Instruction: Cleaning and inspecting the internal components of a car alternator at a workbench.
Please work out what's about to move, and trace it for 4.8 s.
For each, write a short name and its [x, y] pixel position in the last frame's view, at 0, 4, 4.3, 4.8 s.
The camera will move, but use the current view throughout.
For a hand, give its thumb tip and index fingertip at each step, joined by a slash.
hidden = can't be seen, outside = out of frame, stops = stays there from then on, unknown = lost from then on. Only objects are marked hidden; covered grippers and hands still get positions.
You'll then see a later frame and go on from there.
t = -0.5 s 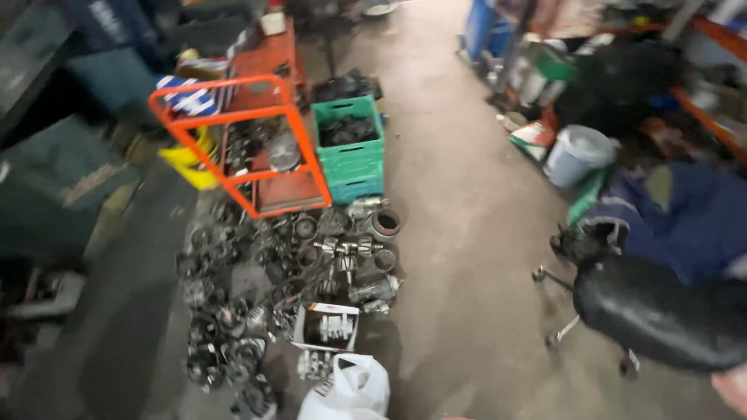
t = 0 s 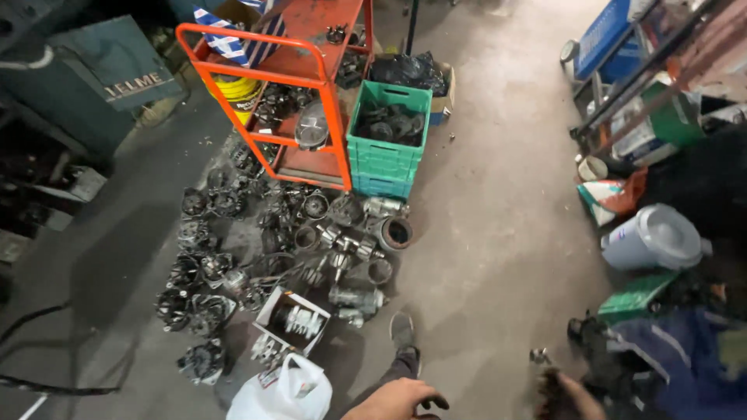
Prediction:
black plastic alternator end cover: hidden [384, 97] [382, 106] [397, 105]
left hand: [426, 418]/[439, 407] [483, 215]/[472, 223] [473, 172]/[463, 181] [403, 120]/[397, 115]
right hand: [560, 372]/[546, 370] [386, 96]/[385, 103] [385, 93]/[384, 98] [407, 94]/[396, 81]

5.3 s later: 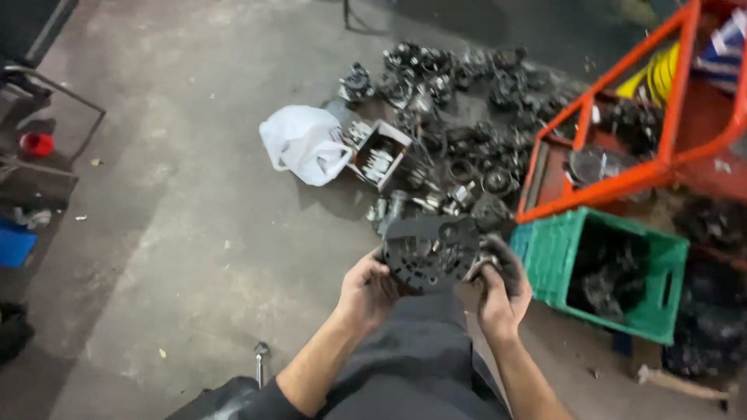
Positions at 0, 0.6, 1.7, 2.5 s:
black plastic alternator end cover: [430, 251] [248, 138] outside outside
left hand: [391, 266]/[404, 237] [214, 153]/[223, 141] outside outside
right hand: [489, 263]/[491, 241] [287, 128]/[286, 122] outside outside

